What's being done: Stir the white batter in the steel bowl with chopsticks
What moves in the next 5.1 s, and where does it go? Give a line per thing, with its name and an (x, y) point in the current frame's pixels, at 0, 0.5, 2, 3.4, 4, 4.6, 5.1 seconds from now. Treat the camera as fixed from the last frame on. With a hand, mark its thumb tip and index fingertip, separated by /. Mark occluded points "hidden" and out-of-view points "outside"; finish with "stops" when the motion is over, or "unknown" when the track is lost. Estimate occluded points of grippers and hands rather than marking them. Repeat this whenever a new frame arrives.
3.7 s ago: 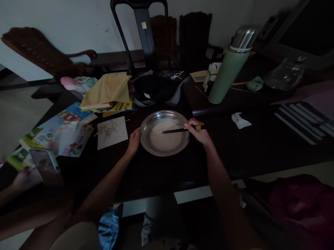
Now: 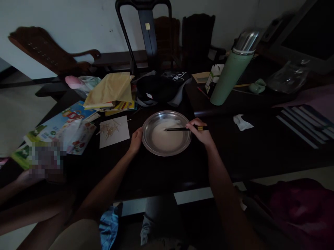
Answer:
pair of black chopsticks with gold ends: (187, 129) (194, 129) (184, 130) (194, 131) (184, 131) (192, 132) (186, 133)
right hand: (189, 124)/(190, 130) (195, 121)/(195, 129) (188, 125)/(189, 131) (196, 120)/(195, 130) (188, 125)/(188, 131) (194, 121)/(193, 130) (189, 125)/(189, 132)

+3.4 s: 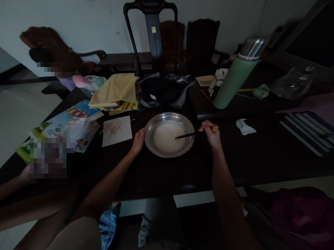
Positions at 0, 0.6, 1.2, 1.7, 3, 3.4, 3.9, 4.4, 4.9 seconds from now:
pair of black chopsticks with gold ends: (197, 133) (186, 133) (195, 134) (188, 135) (187, 132) (187, 133) (193, 130) (194, 134) (188, 136)
right hand: (199, 123)/(197, 132) (191, 127)/(191, 133) (197, 124)/(196, 132) (192, 127)/(192, 134) (191, 127)/(191, 132) (191, 127)/(191, 133) (196, 124)/(194, 131) (195, 124)/(194, 132) (192, 126)/(191, 134)

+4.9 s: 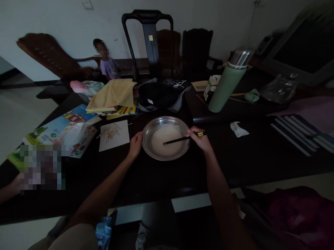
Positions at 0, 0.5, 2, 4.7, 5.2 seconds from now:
pair of black chopsticks with gold ends: (184, 139) (183, 135) (182, 139) (190, 135) (191, 138)

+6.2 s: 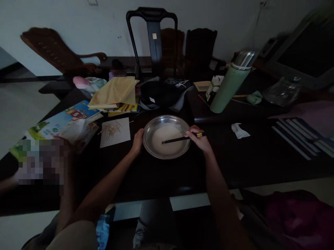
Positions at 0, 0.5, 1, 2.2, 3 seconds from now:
pair of black chopsticks with gold ends: (183, 138) (183, 135) (189, 134) stops
right hand: (187, 131)/(187, 137) (186, 130)/(187, 136) (191, 128)/(190, 135) stops

